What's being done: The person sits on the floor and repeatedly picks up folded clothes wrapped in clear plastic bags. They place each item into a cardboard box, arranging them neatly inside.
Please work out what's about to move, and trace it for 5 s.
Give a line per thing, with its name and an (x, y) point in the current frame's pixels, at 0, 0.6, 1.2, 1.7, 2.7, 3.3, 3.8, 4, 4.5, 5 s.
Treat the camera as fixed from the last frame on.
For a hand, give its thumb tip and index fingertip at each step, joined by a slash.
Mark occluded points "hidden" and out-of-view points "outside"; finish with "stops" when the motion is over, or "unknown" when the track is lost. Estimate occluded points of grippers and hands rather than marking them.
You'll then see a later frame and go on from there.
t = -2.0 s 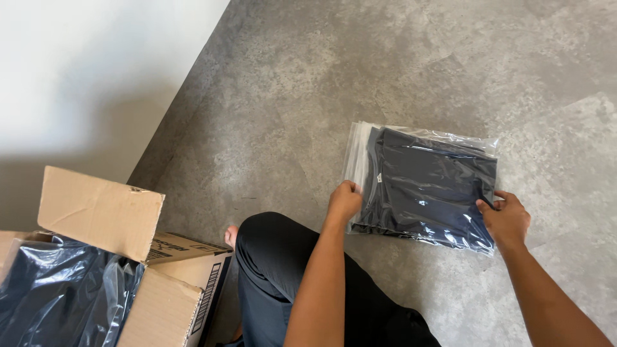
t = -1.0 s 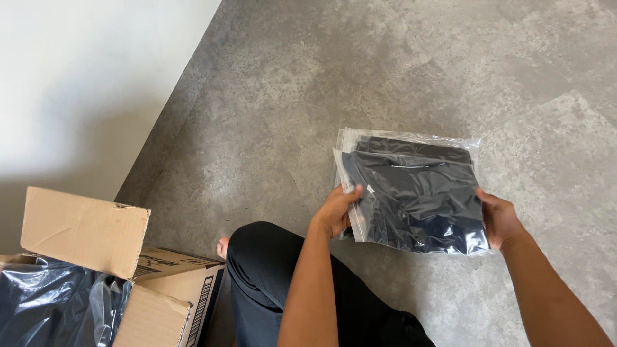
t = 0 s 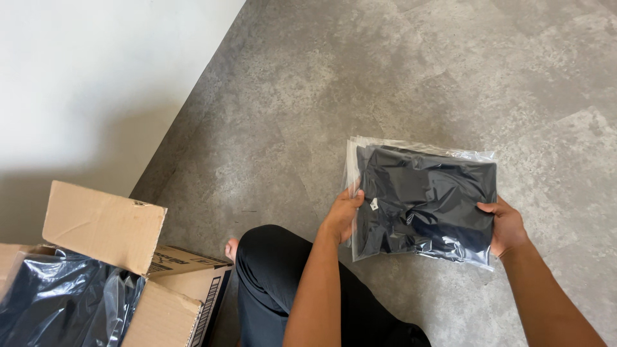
navy garment in clear plastic bag: (425, 205) (403, 173) (252, 187) outside outside outside outside outside outside outside
left hand: (363, 190)/(359, 180) (325, 167)/(325, 155) (148, 239)/(137, 195) outside outside outside outside outside outside outside
right hand: (480, 207)/(475, 190) (470, 167)/(462, 148) (363, 122)/(345, 104) (137, 192)/(101, 179) (64, 252)/outside outside (127, 345)/(53, 318) (138, 334)/(61, 312) (154, 315)/(81, 298) outside

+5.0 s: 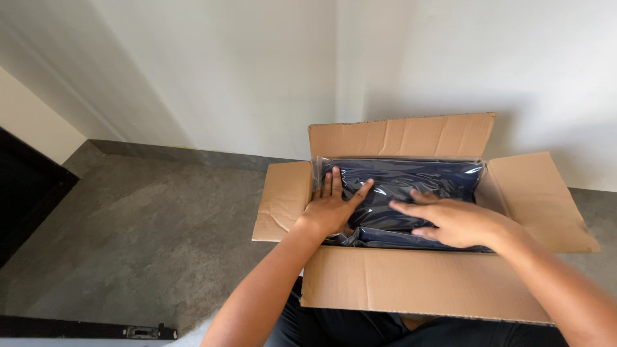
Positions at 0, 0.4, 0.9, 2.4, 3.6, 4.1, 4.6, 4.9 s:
navy garment in clear plastic bag: (398, 199) (398, 200) (396, 200) (440, 190) stops
left hand: (353, 234)/(367, 182) (355, 220)/(366, 206) (351, 237)/(360, 212) outside outside outside outside outside
right hand: (415, 233)/(395, 205) (417, 230)/(393, 221) (427, 231)/(412, 217) outside outside outside outside outside

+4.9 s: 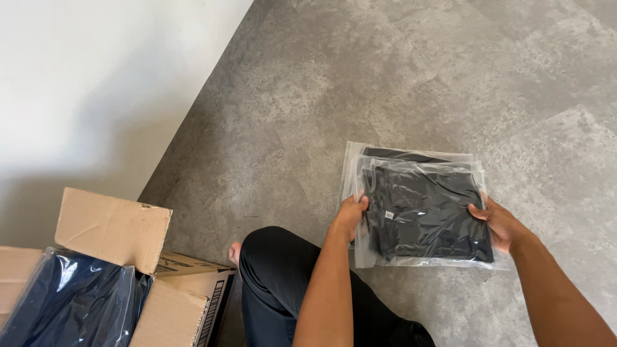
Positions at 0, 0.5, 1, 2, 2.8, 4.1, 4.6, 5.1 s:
black garment in clear bag with rectangular label: (426, 214) (422, 202) (397, 166) (251, 148) (326, 179) (354, 201) (347, 202) (333, 203)
left hand: (366, 197)/(361, 193) (357, 195)/(354, 186) (316, 164)/(318, 149) (134, 181)/(136, 150) (248, 190)/(227, 152) (316, 237)/(296, 195) (307, 234)/(312, 220) (267, 240)/(293, 239)
right hand: (468, 206)/(462, 196) (472, 197)/(470, 183) (460, 157)/(456, 142) (348, 125)/(331, 79) (376, 168)/(387, 119) (379, 223)/(368, 189) (380, 219)/(365, 210) (371, 207)/(365, 202)

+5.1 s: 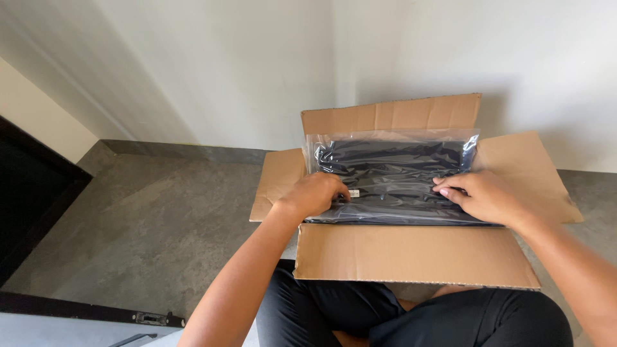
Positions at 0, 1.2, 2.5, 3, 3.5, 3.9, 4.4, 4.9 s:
black garment in clear bag with rectangular label: (393, 178) (124, 220) stops
black garment in clear bag with small tag: hidden (471, 196) (488, 214) (491, 215) (488, 213) (486, 211) (487, 205) (485, 203)
left hand: (323, 195)/(347, 201) (416, 177)/(400, 164) (427, 202)/(423, 196) (424, 196)/(421, 196) (421, 197)/(417, 197) (420, 195)/(417, 194) (411, 195)/(407, 196) (403, 199)/(403, 202)
right hand: (442, 191)/(434, 185) (509, 211)/(516, 201) (445, 172)/(447, 167) (447, 163)/(452, 161) (429, 182)/(436, 179) (446, 159)/(450, 156) (458, 143)/(462, 143) (460, 136)/(462, 136)

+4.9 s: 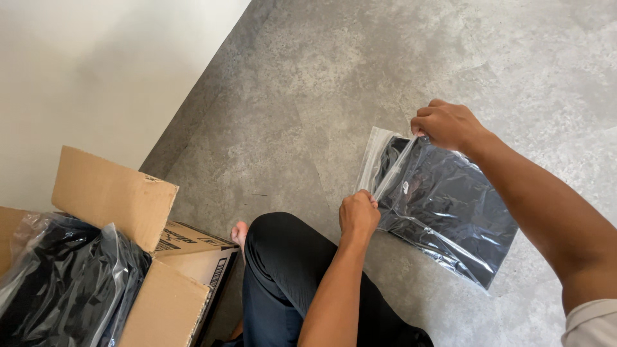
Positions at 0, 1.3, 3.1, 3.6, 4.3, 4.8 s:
black garment in clear bag with small tag: (450, 202) (452, 201) (436, 184) (281, 204) outside (31, 341)
left hand: (373, 205)/(374, 207) (382, 198)/(378, 197) (376, 180)/(374, 153) (235, 217)/(219, 164) outside outside
right hand: (418, 135)/(421, 134) (383, 192)/(388, 187) unknown

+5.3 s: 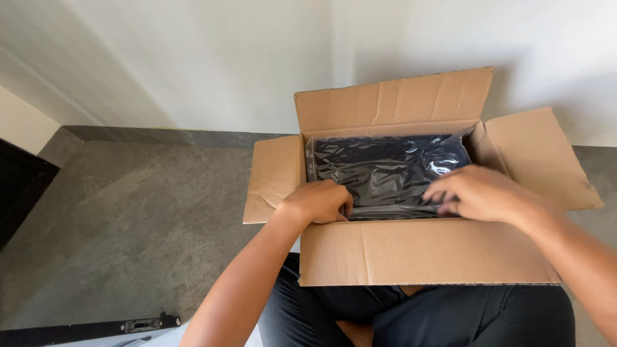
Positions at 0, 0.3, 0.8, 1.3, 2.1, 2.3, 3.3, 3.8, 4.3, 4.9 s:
black garment in clear bag with small tag: (388, 176) (389, 177) (391, 182) (388, 191) (390, 189) (388, 190) (425, 180) stops
left hand: (345, 221)/(346, 214) (344, 218)/(340, 213) (342, 223)/(364, 170) (338, 214)/(363, 178) (361, 178)/(361, 170) (361, 186)/(364, 180) (422, 203)/(426, 155) outside outside outside
right hand: (443, 204)/(428, 197) (452, 207)/(437, 217) (445, 215)/(415, 167) (451, 206)/(415, 173) (421, 192)/(410, 171) (418, 198)/(406, 179) outside outside outside outside

